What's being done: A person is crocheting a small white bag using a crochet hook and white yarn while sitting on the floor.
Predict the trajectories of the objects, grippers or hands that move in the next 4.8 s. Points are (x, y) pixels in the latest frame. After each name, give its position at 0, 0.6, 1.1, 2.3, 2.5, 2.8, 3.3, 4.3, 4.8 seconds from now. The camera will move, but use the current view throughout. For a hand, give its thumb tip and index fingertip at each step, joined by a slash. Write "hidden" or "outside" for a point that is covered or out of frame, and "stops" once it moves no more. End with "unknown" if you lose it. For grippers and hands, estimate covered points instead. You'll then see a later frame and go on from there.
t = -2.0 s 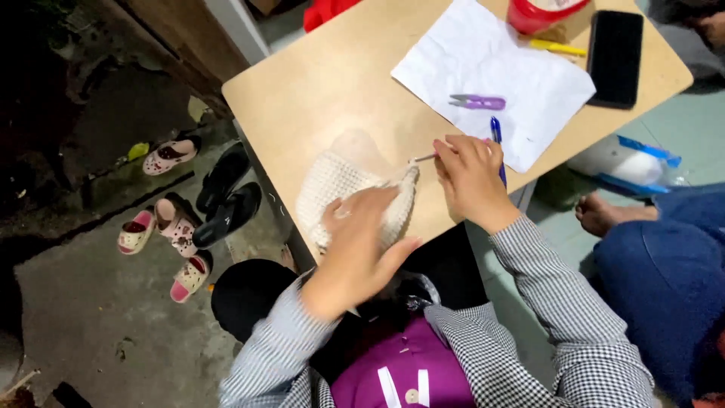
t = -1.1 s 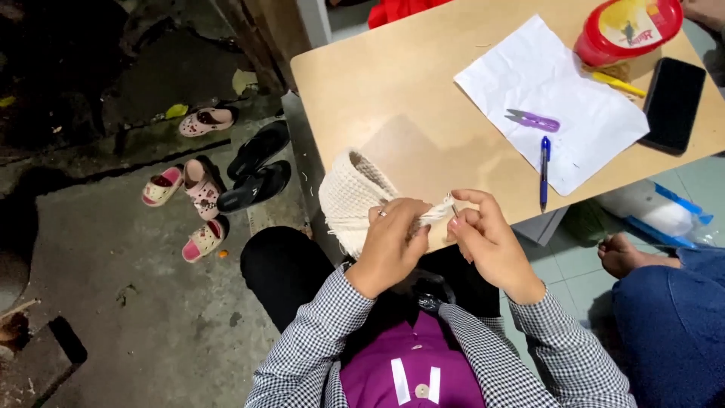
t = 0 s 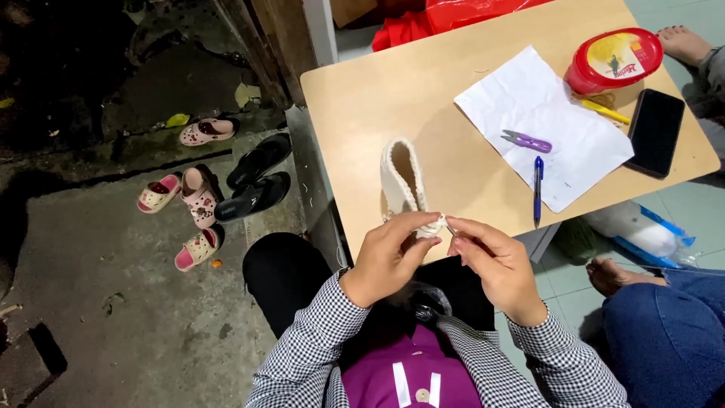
white crocheted bag with yarn: (404, 193) (418, 201) (443, 264) (422, 285) (427, 287) (413, 286) (420, 267) (417, 266) (424, 266)
pink-handled crochet hook: (460, 236) (467, 240) (468, 227) (453, 248) (451, 246) (442, 245) (453, 232) (439, 211) (447, 226)
left hand: (433, 239)/(437, 214) (431, 252)/(444, 219) (429, 232)/(439, 200) (404, 245)/(424, 239) (374, 250)/(397, 249) (411, 277)/(403, 209) (400, 244)/(409, 215) (425, 229)/(416, 172) (425, 237)/(427, 192)
right hand: (460, 244)/(448, 223) (465, 253)/(455, 223) (467, 238)/(452, 206) (436, 266)/(435, 253) (436, 265)/(429, 254) (426, 264)/(417, 251) (446, 248)/(438, 216) (448, 217)/(434, 201) (452, 228)/(436, 215)

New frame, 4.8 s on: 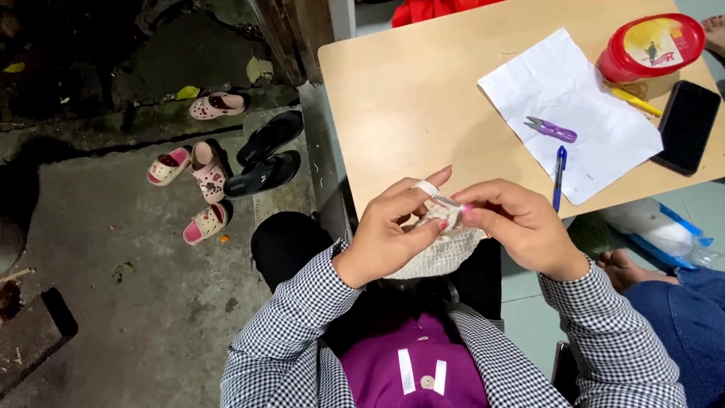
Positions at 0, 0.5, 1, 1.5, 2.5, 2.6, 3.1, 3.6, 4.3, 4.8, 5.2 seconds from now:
white crocheted bag with yarn: (439, 249) (444, 220) (442, 189) (429, 192) (429, 195) (434, 197) (439, 212) (442, 215) (455, 224) (467, 243) (453, 287)
pink-handled crochet hook: (466, 210) (454, 227) (462, 227) (471, 227) (465, 240) (462, 240) (467, 241) (478, 244) (501, 243) (491, 251) (494, 238)
left hand: (442, 220)/(447, 174) (435, 235)/(454, 187) (440, 228)/(459, 185) (460, 232)/(465, 193) (448, 235)/(444, 190) (449, 236)/(437, 187) (447, 241)/(441, 229) (444, 245)/(442, 234) (449, 247)/(473, 206) (461, 257)/(492, 199) (469, 248)/(465, 230)
right hand: (470, 213)/(455, 198) (509, 236)/(452, 218) (514, 243)/(459, 210) (501, 250)/(471, 217) (466, 244)/(460, 216) (464, 243)/(460, 214) (464, 244)/(456, 214) (473, 247)/(467, 233) (507, 254)/(492, 227) (498, 260)/(476, 229) (491, 243)/(488, 221)

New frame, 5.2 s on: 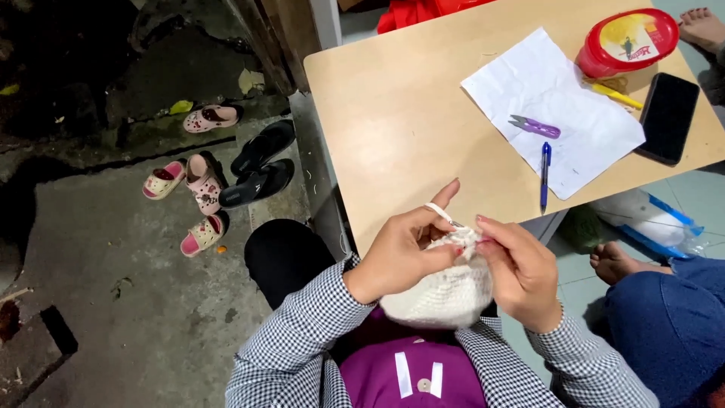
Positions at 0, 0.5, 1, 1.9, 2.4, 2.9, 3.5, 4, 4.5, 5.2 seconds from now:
white crocheted bag with yarn: (444, 290) (433, 281) (410, 290) (413, 252) (407, 240) (403, 231) (396, 221) (396, 216) (415, 238) (420, 251)
pink-handled crochet hook: (483, 240) (486, 243) (488, 265) (462, 216) (472, 220) (502, 234) (476, 236) stops
left hand: (457, 251)/(453, 234) (444, 262)/(447, 250) (425, 277)/(442, 269) (446, 236)/(439, 204) (457, 228)/(451, 213) (457, 232)/(452, 204) (456, 223)/(428, 176) (456, 235)/(448, 202) (448, 237)/(439, 226) (444, 243)/(440, 234)
right hand: (480, 245)/(475, 223) (507, 255)/(491, 238) (520, 274)/(495, 256) (464, 221)/(442, 198) (491, 225)/(468, 212) (512, 244)/(476, 216) (480, 240)/(460, 215) (472, 238)/(466, 217) (474, 238)/(463, 217) (479, 248)/(461, 221)

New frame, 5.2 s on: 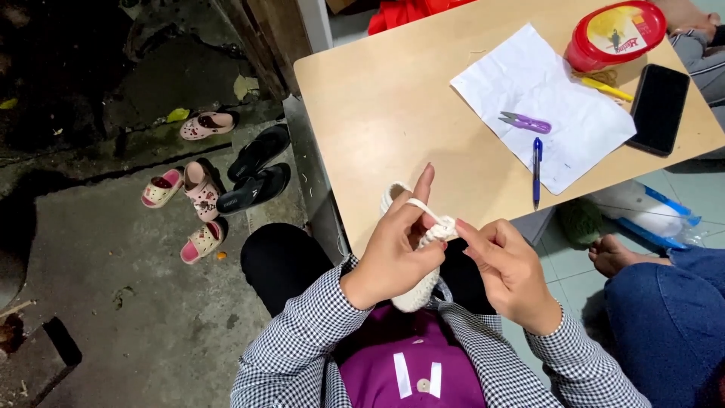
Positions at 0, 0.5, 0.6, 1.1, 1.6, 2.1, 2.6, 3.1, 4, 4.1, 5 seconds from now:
white crocheted bag with yarn: (413, 252) (408, 251) (408, 251) (409, 271) (418, 274) (402, 282) (388, 281) (424, 264) (430, 248) stops
pink-handled crochet hook: (467, 239) (467, 235) (467, 235) (486, 244) (478, 236) (488, 238) (491, 256) (456, 221) (472, 222) (481, 223) (490, 215)
left hand: (437, 244)/(432, 234) (433, 244)/(435, 231) (436, 244)/(429, 232) (443, 258)/(466, 241) (461, 244)/(458, 216) (446, 252)/(447, 244) (433, 261)/(437, 260) (436, 233)/(445, 204) (446, 229)/(440, 218) (447, 230)/(438, 223) (441, 225)/(428, 217)
right hand: (472, 247)/(453, 221) (511, 265)/(466, 224) (504, 263)/(466, 225) (493, 258)/(467, 224) (480, 241)/(473, 222) (517, 257)/(495, 233) (529, 272)/(497, 248) (469, 235)/(445, 205) (503, 227)/(463, 217) (513, 237)/(466, 218) (503, 226)/(463, 208)

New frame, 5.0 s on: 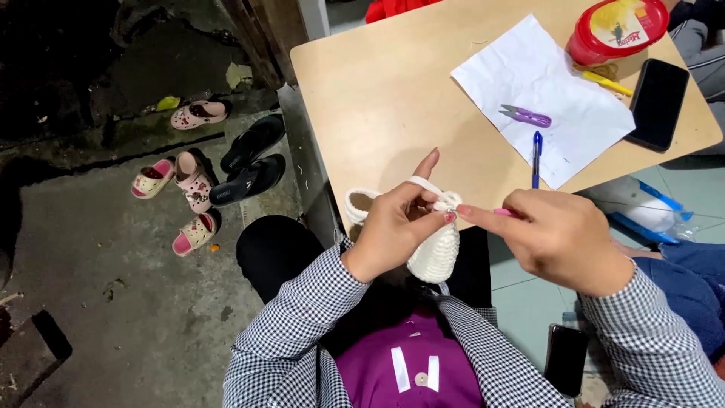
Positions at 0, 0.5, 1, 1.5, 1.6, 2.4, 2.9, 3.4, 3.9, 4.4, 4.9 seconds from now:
white crocheted bag with yarn: (431, 246) (433, 225) (434, 223) (435, 225) (435, 225) (434, 227) (437, 251) (426, 257) (443, 254) (455, 255) (436, 258)
pink-handled crochet hook: (494, 212) (486, 212) (467, 218) (463, 216) (461, 215) (460, 215) (468, 220) (484, 221) (488, 215) (483, 218) (489, 222)
left hand: (444, 221)/(431, 212) (441, 211)/(431, 174) (448, 204)/(419, 147) (444, 208)/(420, 151) (445, 208)/(418, 152) (435, 216)/(436, 199) (434, 227)/(445, 209) (432, 231)/(437, 222) (449, 224)/(466, 214) (467, 225)/(470, 176) (468, 228)/(467, 218)
right hand: (507, 223)/(467, 204) (488, 215)/(457, 190) (474, 217)/(448, 195) (466, 220)/(450, 196) (465, 219)/(451, 195) (458, 223)/(449, 202) (471, 225)/(458, 210) (516, 236)/(483, 210) (499, 228)/(472, 199) (507, 235)/(478, 207) (495, 222)/(490, 209)

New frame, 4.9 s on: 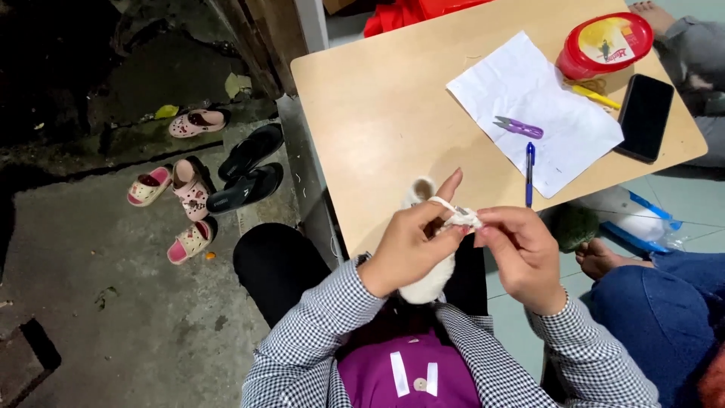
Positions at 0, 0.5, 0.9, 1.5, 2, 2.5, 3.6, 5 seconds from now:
white crocheted bag with yarn: (428, 263) (392, 285) (383, 282) (434, 267) (407, 213) (427, 229) (418, 241) (403, 244)
pink-handled crochet hook: (480, 228) (484, 238) (490, 251) (464, 212) (453, 180) (459, 188) (458, 193) (434, 194)
left hand: (460, 233)/(458, 223) (440, 256)/(442, 250) (432, 266)/(417, 265) (448, 228)/(459, 215) (431, 203)/(430, 171) (447, 202)/(436, 195) (432, 203)/(429, 197) (426, 195)/(415, 193)
right hand: (486, 228)/(481, 215) (509, 252)/(492, 233) (516, 261)/(496, 246) (477, 222)/(457, 201) (466, 187)/(450, 175) (464, 192)/(450, 176) (464, 196)/(455, 182) (458, 210)/(434, 185)

